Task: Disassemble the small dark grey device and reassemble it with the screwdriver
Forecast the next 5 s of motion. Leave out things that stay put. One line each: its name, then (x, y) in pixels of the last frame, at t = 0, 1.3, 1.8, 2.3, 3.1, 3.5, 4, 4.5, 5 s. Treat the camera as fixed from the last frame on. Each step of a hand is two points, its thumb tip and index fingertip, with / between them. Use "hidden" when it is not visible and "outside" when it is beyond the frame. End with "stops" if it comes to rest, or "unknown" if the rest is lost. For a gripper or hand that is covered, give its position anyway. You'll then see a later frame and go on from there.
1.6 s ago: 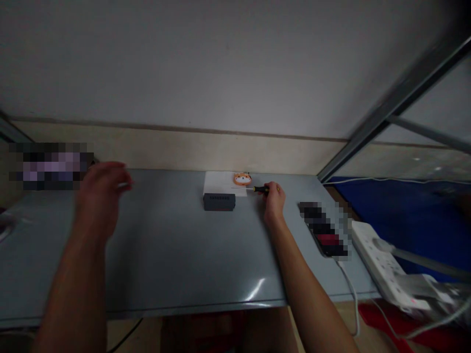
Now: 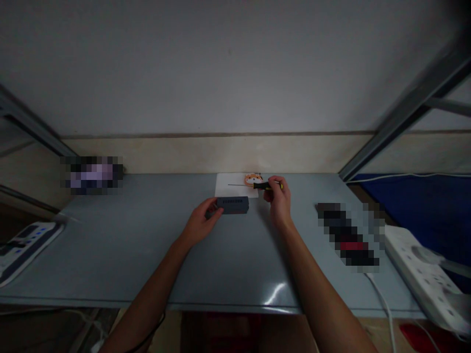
black and yellow screwdriver: (259, 185) (251, 192) (251, 192) (251, 192) (250, 192) (247, 194) (245, 196) (258, 189) (271, 188)
left hand: (222, 209)/(221, 201) (210, 204)/(217, 200) (208, 203)/(215, 199) (207, 202)/(213, 197) (207, 202)/(212, 196) (215, 205)/(215, 197) (215, 205)/(216, 202) (213, 204)/(214, 202) (217, 179)/(218, 177)
right hand: (269, 180)/(271, 182) (259, 183)/(260, 186) (260, 182)/(261, 186) (259, 182)/(261, 187) (259, 183)/(260, 186) (255, 185)/(257, 188) (253, 186)/(255, 189) (266, 181)/(266, 182) (283, 173)/(281, 180)

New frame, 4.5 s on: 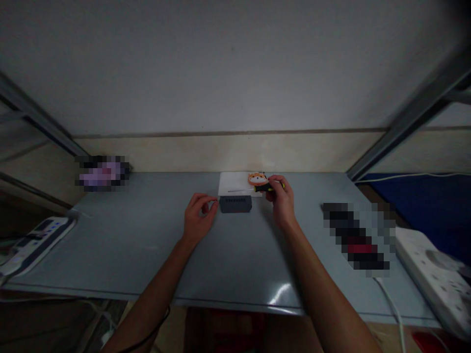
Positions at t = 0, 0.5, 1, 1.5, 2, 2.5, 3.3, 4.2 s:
black and yellow screwdriver: (261, 188) (275, 187) stops
left hand: (216, 202)/(217, 200) (221, 177)/(222, 176) (228, 187)/(229, 187) (220, 185)/(225, 184) (240, 199)/(246, 195) (240, 193)/(241, 193) (226, 189)/(228, 188) (237, 203)/(238, 193)
right hand: (270, 180)/(270, 181) (287, 172)/(286, 179) (291, 174)/(289, 183) (290, 174)/(287, 183) (292, 174)/(289, 182) (290, 175)/(287, 181) (284, 177)/(281, 183) (288, 177)/(286, 182)

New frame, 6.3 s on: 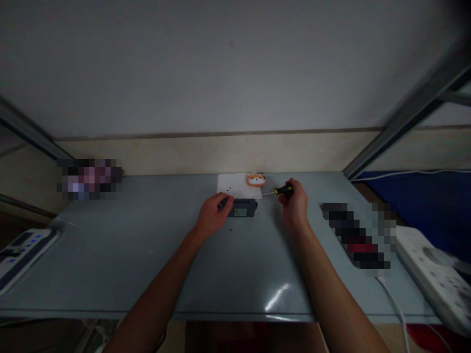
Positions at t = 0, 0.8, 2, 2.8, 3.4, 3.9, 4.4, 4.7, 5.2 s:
left hand: (232, 198)/(233, 203) (248, 209)/(251, 203) (246, 208)/(249, 204) (244, 208)/(249, 206) (245, 208)/(249, 204) (247, 209)/(253, 203) (247, 209)/(252, 200) stops

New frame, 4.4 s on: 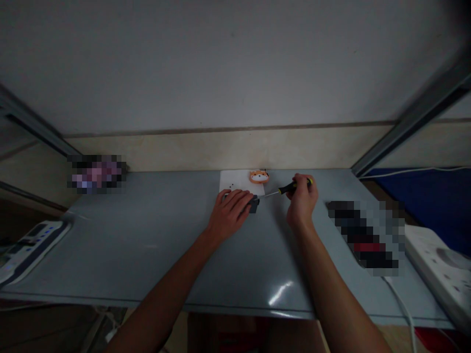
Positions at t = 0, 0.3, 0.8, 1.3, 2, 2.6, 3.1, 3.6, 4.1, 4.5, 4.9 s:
black and yellow screwdriver: (285, 189) (285, 189) (284, 189) (285, 190) (283, 189) (281, 190) (282, 189) (283, 189) (285, 189) (282, 190) (278, 199)
left hand: (249, 205)/(254, 196) (250, 206)/(254, 195) (249, 206)/(253, 195) (250, 207)/(253, 196) (250, 205)/(253, 197) (252, 206)/(254, 197) (252, 206)/(253, 194) (252, 206)/(253, 195) (252, 205)/(252, 196) (251, 204)/(252, 200) (219, 182)/(219, 181)
right hand: (297, 175)/(295, 179) (297, 175)/(295, 180) (298, 174)/(296, 180) (298, 174)/(296, 180) (295, 174)/(293, 181) (294, 174)/(291, 181) (294, 173)/(292, 181) (297, 173)/(295, 180) (299, 173)/(296, 180) (295, 172)/(293, 180) (285, 181)/(286, 186)

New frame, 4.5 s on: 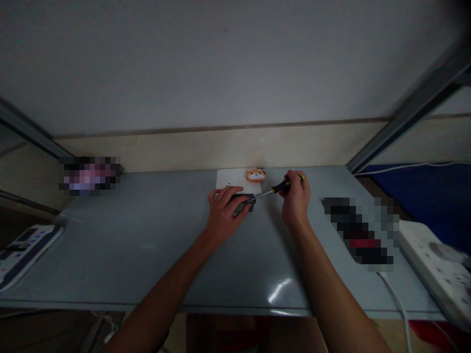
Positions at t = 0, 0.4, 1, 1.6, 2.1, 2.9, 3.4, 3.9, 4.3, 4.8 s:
black and yellow screwdriver: (278, 188) (274, 197) (246, 213) (250, 209) (251, 183) (248, 188) (247, 188) (247, 188) (249, 186) (273, 181)
tiny black screw: hidden (229, 225) (229, 225) (226, 221) (228, 181) hidden hidden hidden hidden (221, 185)
left hand: (248, 203)/(248, 199) (215, 182)/(215, 181) (219, 185)/(221, 183) (218, 187)/(221, 181) (217, 190)/(221, 182) (221, 193)/(226, 187) (220, 193)/(226, 190) (218, 191)/(224, 186) (218, 193)/(225, 188) (216, 188)/(222, 185)
right hand: (291, 170)/(289, 178) (281, 179)/(282, 184) (242, 201)/(245, 204) (256, 191)/(258, 196) (262, 176)/(260, 178) (256, 180)/(253, 181) (255, 180)/(251, 182) (255, 181)/(251, 181) (257, 179)/(254, 181) (290, 168)/(283, 177)

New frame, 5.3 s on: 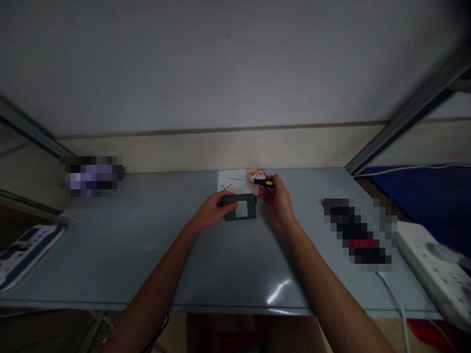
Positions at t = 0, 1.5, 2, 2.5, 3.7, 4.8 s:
small dark grey device: (239, 206) (250, 216) (250, 216) (251, 215) (243, 213) (242, 215)
black and yellow screwdriver: (258, 181) (248, 187) (247, 188) (249, 188) (242, 188) (244, 189)
left hand: (238, 205)/(237, 198) (254, 231)/(259, 215) (253, 231)/(259, 215) (255, 231)/(258, 216) (245, 230)/(249, 205) (239, 228)/(246, 203)
right hand: (274, 173)/(266, 178) (262, 178)/(255, 182) (260, 179)/(253, 182) (261, 178)/(256, 182) (252, 182)/(249, 185) (258, 180)/(252, 183)

